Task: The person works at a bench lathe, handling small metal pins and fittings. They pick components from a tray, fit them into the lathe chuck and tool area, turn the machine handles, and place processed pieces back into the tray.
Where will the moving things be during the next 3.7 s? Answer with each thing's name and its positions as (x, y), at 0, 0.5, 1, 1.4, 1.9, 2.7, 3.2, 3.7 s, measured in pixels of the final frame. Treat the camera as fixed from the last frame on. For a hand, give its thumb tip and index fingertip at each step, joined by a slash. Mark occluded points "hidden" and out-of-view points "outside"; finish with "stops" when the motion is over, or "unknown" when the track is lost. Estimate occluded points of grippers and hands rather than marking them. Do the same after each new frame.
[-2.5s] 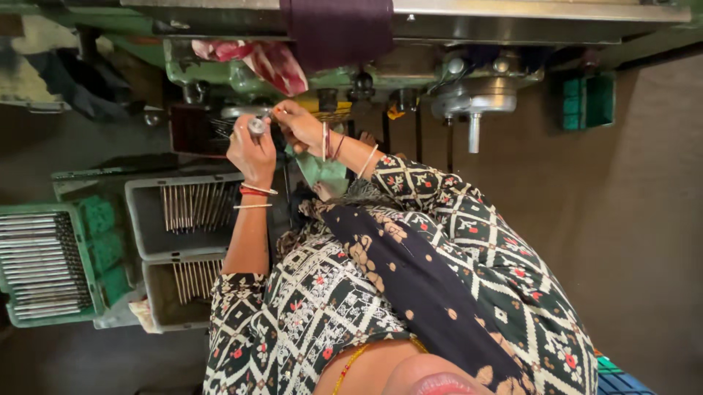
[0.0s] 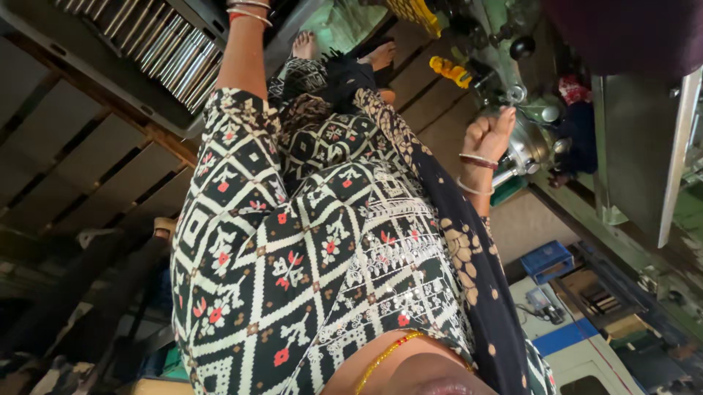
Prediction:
round steel clamping collar: (516, 94) (502, 100) (483, 66) (462, 28) (432, 58) (425, 59) outside hidden
small hex key: (511, 105) (498, 112) (488, 85) (476, 54) (460, 64) (442, 74) (675, 180) hidden
long steel pin: hidden hidden hidden (417, 65) (425, 62) (438, 56) outside outside
right hand: (517, 106)/(507, 108) (506, 116)/(495, 116) (469, 47)/(459, 52) (484, 55)/(483, 55) (437, 50)/(425, 56) (439, 68)/(430, 72) (676, 179)/(674, 177) outside

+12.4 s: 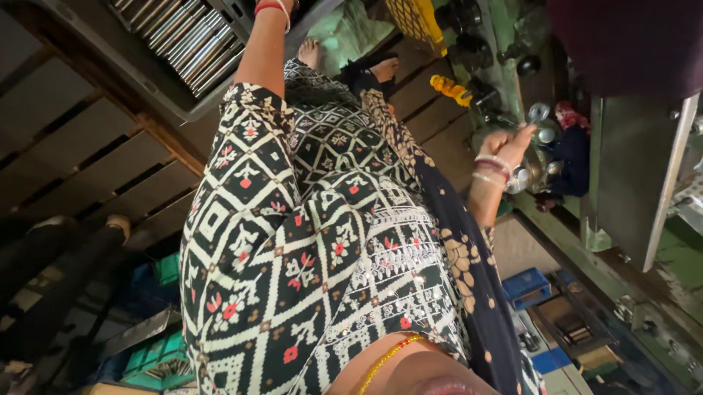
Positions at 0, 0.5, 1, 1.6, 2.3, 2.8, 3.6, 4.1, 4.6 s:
round steel clamping collar: (538, 112) (531, 130) hidden hidden hidden outside outside outside hidden
small hex key: (531, 125) hidden hidden hidden hidden (634, 192) (680, 164) (699, 175) outside
right hand: (542, 121)/(525, 118) (532, 141)/(518, 138) outside/(452, 13) outside outside/(448, 11) (658, 182)/(649, 183) (690, 159)/(686, 160) (701, 173)/(694, 169) outside

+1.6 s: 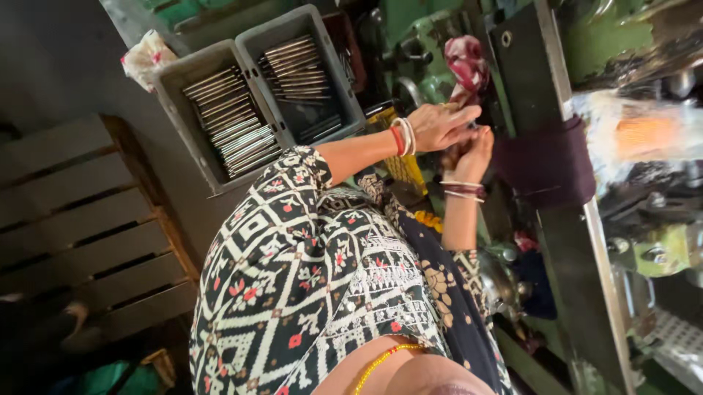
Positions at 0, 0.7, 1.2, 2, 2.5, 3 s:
round steel clamping collar: hidden hidden (308, 68) (351, 85) (514, 141) hidden
small hex key: hidden hidden (606, 299) (635, 280) (655, 293) outside
long steel pin: hidden hidden (319, 64) (363, 83) (531, 140) hidden
left hand: (475, 137)/(481, 111) (449, 151)/(437, 141) (333, 64)/(308, 76) (376, 87)/(348, 92) (542, 146)/(523, 141) unknown
right hand: (490, 123)/(479, 122) (458, 149)/(442, 155) (620, 289)/(614, 291) (641, 276)/(639, 277) (656, 291)/(649, 288) outside

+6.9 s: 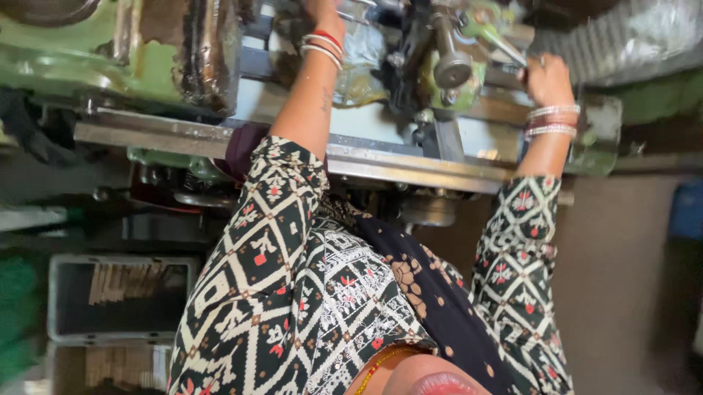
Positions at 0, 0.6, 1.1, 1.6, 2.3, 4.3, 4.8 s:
round steel clamping collar: hidden hidden hidden (139, 92) (203, 254) (346, 236) (343, 237)
long steel pin: hidden hidden hidden (173, 99) (197, 271) hidden hidden
steel lever with black ball knob: (503, 46) (508, 70) (495, 84) stops
right hand: (530, 56)/(523, 66) (523, 78)/(523, 63) (521, 191)/(526, 188) (463, 222)/(464, 217) (219, 236)/(217, 242) (353, 242)/(349, 242) (352, 245)/(348, 247)

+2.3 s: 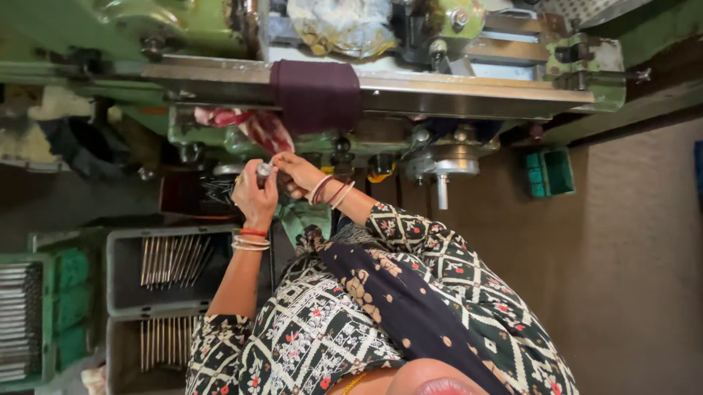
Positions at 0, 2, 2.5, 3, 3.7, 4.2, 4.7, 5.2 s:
round steel clamping collar: (265, 170) (394, 153) (392, 153) (274, 145) (242, 155) (261, 182) (284, 214) (225, 178)
small hex key: hidden (400, 164) (399, 164) (348, 160) (250, 153) (295, 159) (336, 164) (369, 168)
long steel pin: hidden hidden hidden hidden (254, 195) (251, 201) (246, 208) (229, 171)
right hand: (276, 158)/(274, 165) (403, 154)/(397, 160) (402, 157)/(397, 163) (280, 148)/(281, 153) (256, 146)/(255, 151) (276, 168)/(279, 185) (292, 192)/(311, 214) (363, 170)/(361, 175)

